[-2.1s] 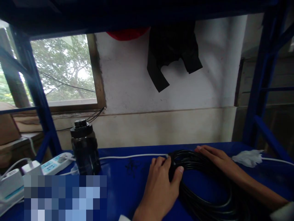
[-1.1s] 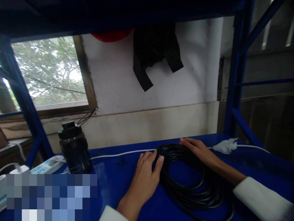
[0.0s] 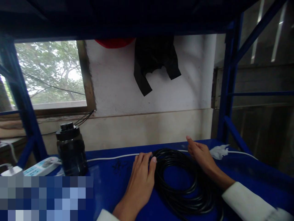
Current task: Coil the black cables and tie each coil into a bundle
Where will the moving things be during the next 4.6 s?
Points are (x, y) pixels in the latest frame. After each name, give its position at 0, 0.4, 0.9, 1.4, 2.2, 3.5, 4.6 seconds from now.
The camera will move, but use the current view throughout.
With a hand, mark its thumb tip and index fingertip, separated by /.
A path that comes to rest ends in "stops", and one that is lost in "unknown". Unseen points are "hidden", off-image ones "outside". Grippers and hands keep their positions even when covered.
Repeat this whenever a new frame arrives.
left hand: (155, 160)/(156, 154) (152, 157)/(155, 155) (152, 157)/(155, 158) stops

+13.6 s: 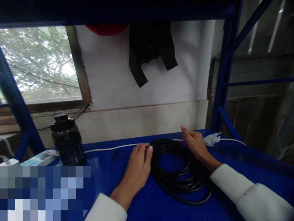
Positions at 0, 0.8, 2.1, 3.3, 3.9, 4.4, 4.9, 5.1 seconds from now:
left hand: (151, 148)/(153, 147) (151, 148)/(153, 147) (149, 142)/(151, 149) (145, 142)/(147, 147) (144, 140)/(145, 147) stops

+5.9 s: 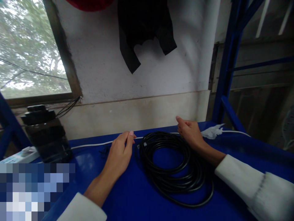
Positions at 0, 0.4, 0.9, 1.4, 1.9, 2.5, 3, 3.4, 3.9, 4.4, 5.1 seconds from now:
left hand: (133, 132)/(137, 140) (134, 132)/(137, 140) (134, 132)/(138, 140) (134, 133)/(138, 140) (134, 133)/(138, 141) (136, 133)/(138, 142) (136, 134)/(138, 145) stops

